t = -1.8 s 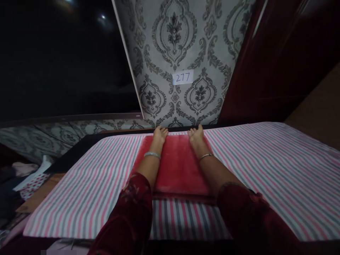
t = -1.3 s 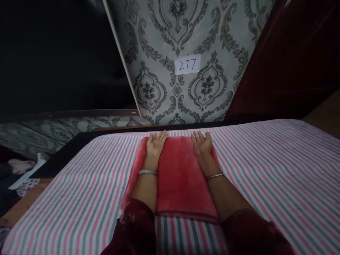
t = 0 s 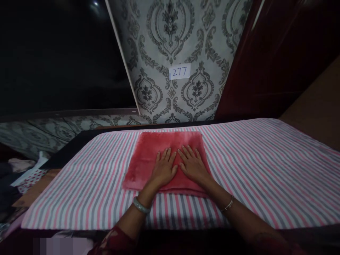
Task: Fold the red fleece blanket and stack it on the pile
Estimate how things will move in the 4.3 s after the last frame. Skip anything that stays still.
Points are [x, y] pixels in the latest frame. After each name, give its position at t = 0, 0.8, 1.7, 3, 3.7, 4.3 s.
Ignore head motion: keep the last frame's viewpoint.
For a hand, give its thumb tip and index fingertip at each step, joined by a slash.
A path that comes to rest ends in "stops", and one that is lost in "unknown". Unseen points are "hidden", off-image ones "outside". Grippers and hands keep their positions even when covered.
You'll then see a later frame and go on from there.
left hand: [176, 165]/[177, 152] [153, 163]/[150, 153] [158, 138]/[155, 134] [173, 170]/[171, 154] [154, 168]/[151, 155] [138, 185]/[135, 167]
right hand: [181, 161]/[178, 149] [184, 182]/[182, 164] [179, 142]/[181, 135] [174, 165]/[172, 154] [191, 173]/[189, 160] [204, 192]/[201, 174]

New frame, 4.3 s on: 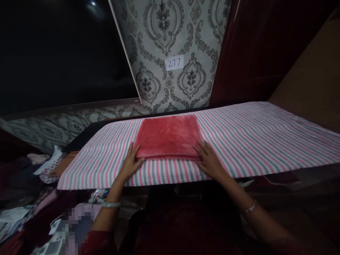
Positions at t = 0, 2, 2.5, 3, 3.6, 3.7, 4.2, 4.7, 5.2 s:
red fleece blanket: [169, 137] [172, 141] [172, 148] [172, 147] [170, 150] [169, 150] [166, 150] [173, 149] [171, 146]
left hand: [143, 157]/[140, 145] [129, 104]/[129, 104] [141, 124]/[144, 129] [145, 138]/[140, 132] [143, 138]/[140, 134] [143, 138]/[139, 135] [140, 138]/[137, 135] [142, 139]/[136, 134] [144, 139]/[138, 134]
right hand: [196, 159]/[193, 146] [197, 105]/[197, 106] [201, 120]/[197, 126] [200, 135]/[204, 129] [201, 135]/[203, 131] [201, 135]/[203, 131] [201, 133]/[201, 131] [201, 136]/[201, 133] [199, 136]/[202, 129]

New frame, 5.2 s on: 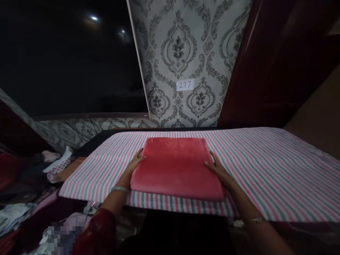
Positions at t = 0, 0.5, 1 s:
red fleece blanket: [175, 166] [167, 177] [167, 180]
left hand: [148, 156]/[144, 148] [132, 149]/[133, 146] [131, 195]/[128, 191]
right hand: [205, 161]/[210, 152] [196, 183]/[205, 169] [192, 149]/[191, 143]

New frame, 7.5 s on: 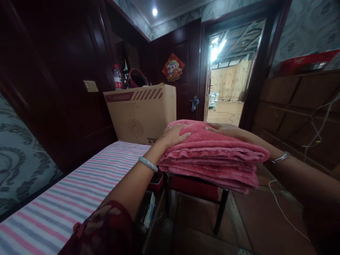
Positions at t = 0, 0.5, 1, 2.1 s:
left hand: [191, 134]/[189, 126] [189, 133]/[186, 123] [190, 118]/[188, 115] [189, 123]/[188, 125]

